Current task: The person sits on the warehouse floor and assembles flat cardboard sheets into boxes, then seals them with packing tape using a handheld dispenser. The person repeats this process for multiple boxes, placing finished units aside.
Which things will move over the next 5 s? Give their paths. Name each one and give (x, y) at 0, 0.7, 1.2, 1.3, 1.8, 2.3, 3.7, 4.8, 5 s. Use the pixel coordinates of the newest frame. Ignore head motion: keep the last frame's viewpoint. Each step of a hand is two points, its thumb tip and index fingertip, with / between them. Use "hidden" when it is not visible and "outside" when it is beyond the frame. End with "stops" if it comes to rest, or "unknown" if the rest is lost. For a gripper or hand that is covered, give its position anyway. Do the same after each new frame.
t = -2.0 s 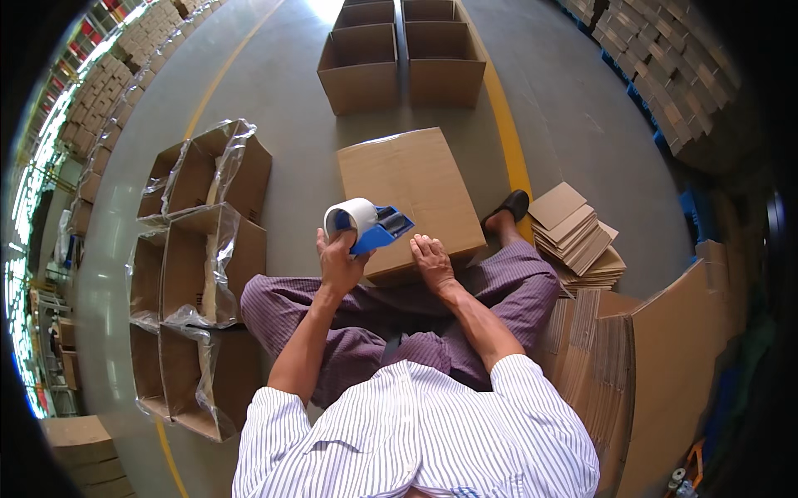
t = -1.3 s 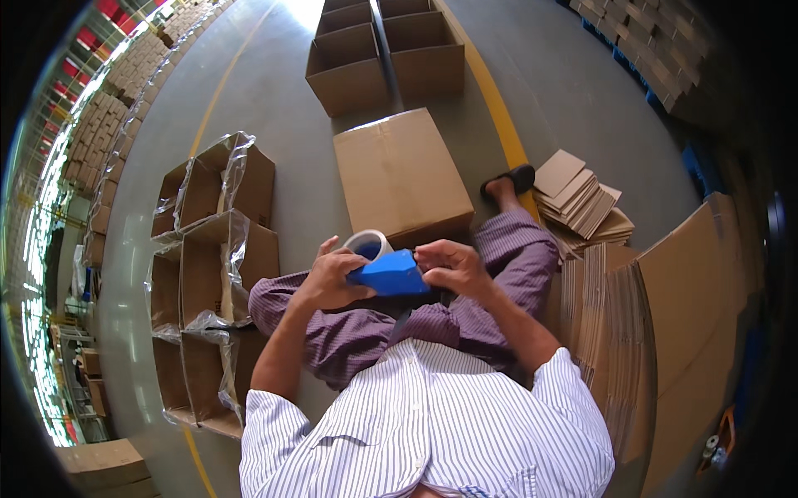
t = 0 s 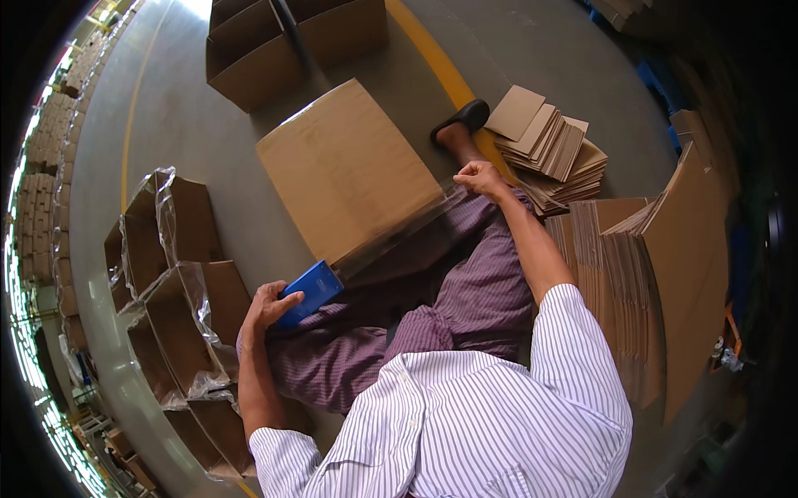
blue tape dispenser: (308, 293) (307, 292) (304, 292) (299, 295) (290, 293) (273, 302) (343, 160) (337, 164) (337, 164)
left hand: (301, 296)/(292, 298) (303, 290)/(291, 292) (302, 287)/(287, 287) (296, 291)/(282, 291) (289, 296)/(276, 290) (276, 300)/(258, 293) (337, 181)/(334, 161) (378, 240)/(368, 231) (372, 240)/(363, 233)
right hand: (453, 177)/(459, 177) (450, 230)/(452, 219) (403, 212)/(408, 221) (403, 212)/(410, 220) (404, 213)/(414, 222) (406, 214)/(413, 222) (396, 225)/(399, 230) (400, 242)/(405, 240) (384, 240)/(383, 232)

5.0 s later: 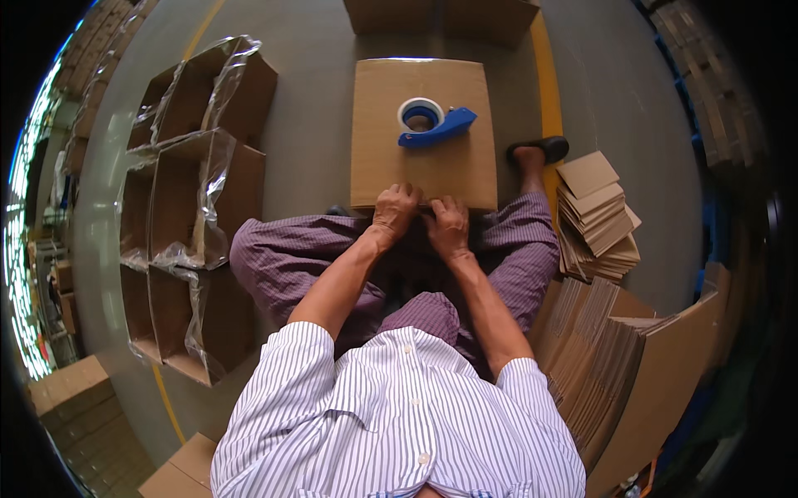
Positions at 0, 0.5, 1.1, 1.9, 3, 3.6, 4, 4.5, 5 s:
left hand: (416, 207)/(414, 196) (367, 209)/(356, 196) (389, 216)/(382, 207) (354, 193)/(368, 196) (368, 181)/(355, 195) (374, 219)/(356, 188) (414, 218)/(416, 187) (473, 215)/(491, 190) (371, 208)/(369, 168)
right hand: (429, 213)/(432, 206) (488, 211)/(496, 196) (477, 207)/(490, 206) (509, 190)/(500, 194) (498, 191)/(484, 206) (495, 206)/(501, 204) (483, 216)/(490, 200) (485, 216)/(487, 199) (477, 214)/(483, 205)

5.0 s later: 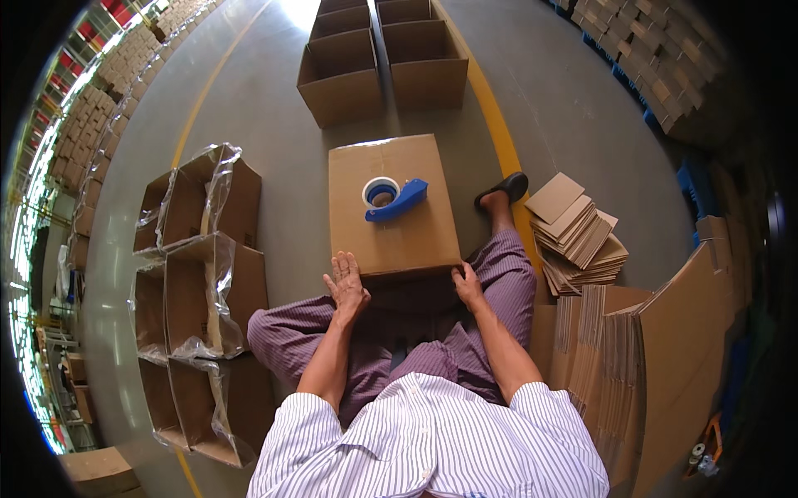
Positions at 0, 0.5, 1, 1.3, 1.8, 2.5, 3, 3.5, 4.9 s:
blue tape dispenser: (393, 199) (392, 200) (292, 220) (237, 260) (217, 273) (210, 288) (220, 269) (221, 270) (241, 256)
assembled cardboard box: (391, 208) (388, 209) (349, 215) (325, 215) (270, 223) (286, 219) (391, 229) (441, 183) (453, 143)
left hand: (358, 289)/(348, 254) (378, 228)/(375, 199) (305, 240)/(294, 235) (254, 277)/(245, 277) (239, 286)/(231, 289) (231, 291)/(223, 297) (236, 273)/(229, 277) (243, 265)/(234, 270) (240, 273)/(235, 275)
right hand: (453, 269)/(456, 259) (440, 263)/(451, 256) (368, 277)/(372, 257) (384, 270)/(404, 258) (307, 282)/(331, 263) (324, 203)/(327, 216) (395, 182)/(388, 184) (482, 117)/(477, 123) (450, 182)/(455, 183)

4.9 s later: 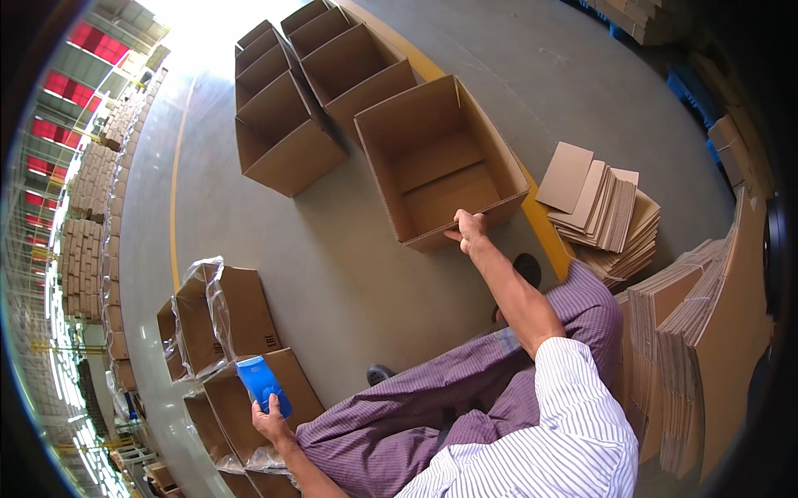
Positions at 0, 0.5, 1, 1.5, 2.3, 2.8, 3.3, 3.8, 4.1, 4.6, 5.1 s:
blue tape dispenser: (263, 386) (267, 387) (267, 382) (266, 376) (259, 371) (265, 369) (274, 382) (273, 379) (273, 376) (284, 352) (279, 345)
assembled cardboard box: (440, 164) (411, 153) (407, 143) stops
small cardboard insert sheet: (565, 177) (565, 177) (565, 177) (565, 177) (567, 179) (562, 157) (448, 120) (388, 160) stops
large foldable cardboard box blank: (729, 324) (729, 324) (729, 324) (729, 324) (729, 324) (729, 324) (729, 324) (729, 324) (729, 324) (729, 324) (731, 356)
left hand: (271, 393)/(267, 394) (274, 396)/(270, 396) (276, 392)/(270, 391) (273, 384)/(269, 383) (265, 378)/(262, 382) (271, 378)/(267, 378) (281, 390)/(276, 389) (281, 387)/(277, 388) (281, 377)/(277, 374) (284, 335)/(283, 332) (281, 331)/(281, 328)
right hand: (453, 214)/(459, 209) (423, 193)/(445, 187) (422, 173)/(446, 175) (416, 167)/(435, 180) (550, 205)/(544, 211) (562, 199)/(562, 200) (468, 144)/(468, 147) (462, 272)/(460, 261) (486, 329)/(485, 310) (646, 360)/(658, 343) (660, 370)/(681, 344)

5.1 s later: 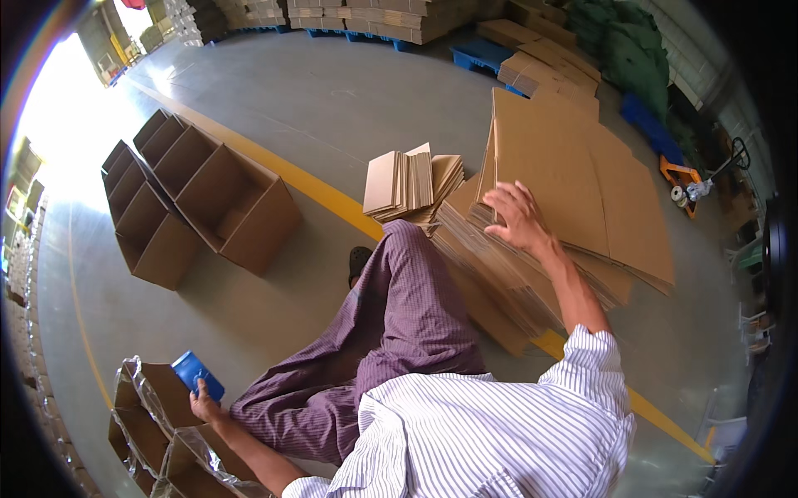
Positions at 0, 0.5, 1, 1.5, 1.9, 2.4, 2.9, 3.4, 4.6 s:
blue tape dispenser: (197, 376) (309, 455) (365, 459) (348, 473) (348, 473) (348, 473) hidden hidden hidden
large foldable cardboard box blank: (576, 187) (585, 187) (595, 168) (505, 121) (365, 149) (345, 273) (330, 298) (304, 279) (216, 247)
left hand: (199, 377)/(200, 379) (315, 443)/(320, 444) (358, 448)/(364, 447) (224, 424)/(221, 418) (352, 307)/(332, 282) (299, 417)/(294, 398) (284, 429)/(285, 420) (279, 397)/(271, 390) (184, 337)/(183, 336)
right hand: (493, 232)/(491, 201) (566, 264)/(553, 262) (601, 222)/(598, 220) (548, 225)/(545, 205) (403, 269)/(405, 243) (455, 237)/(439, 234) (402, 270)/(401, 253) (368, 247)/(367, 238) (269, 225)/(269, 223)

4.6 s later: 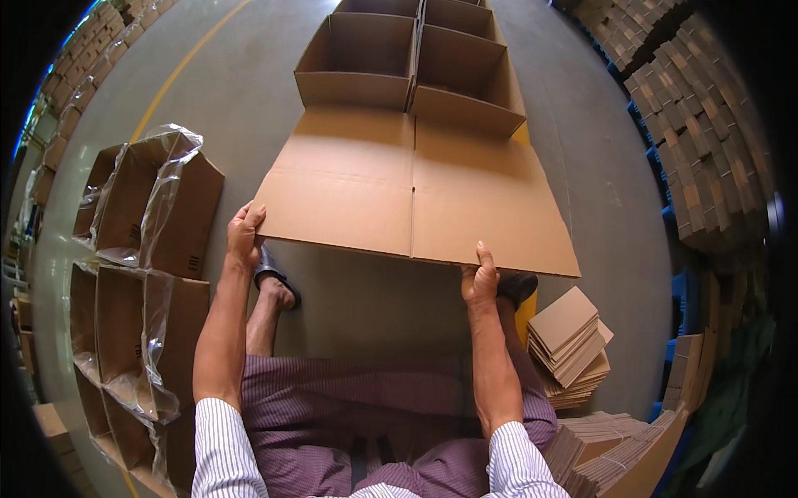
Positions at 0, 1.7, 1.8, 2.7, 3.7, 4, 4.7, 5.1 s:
large foldable cardboard box blank: (414, 187) (421, 314) (424, 315) (397, 315) (431, 339) (480, 355) (416, 341) (342, 331)
left hand: (262, 206)/(262, 198) (343, 336)/(294, 289) (343, 333)/(303, 290) (352, 307)/(336, 293) (390, 356)/(375, 351) (419, 410)/(410, 390) (337, 383)/(328, 349) (221, 327)/(197, 293)
right hand: (481, 245)/(480, 240) (488, 321)/(484, 312) (487, 322)/(482, 314) (407, 479)/(403, 464) (373, 439)/(375, 425) (481, 344)/(500, 323) (487, 320)/(531, 295) (488, 363)/(488, 335)

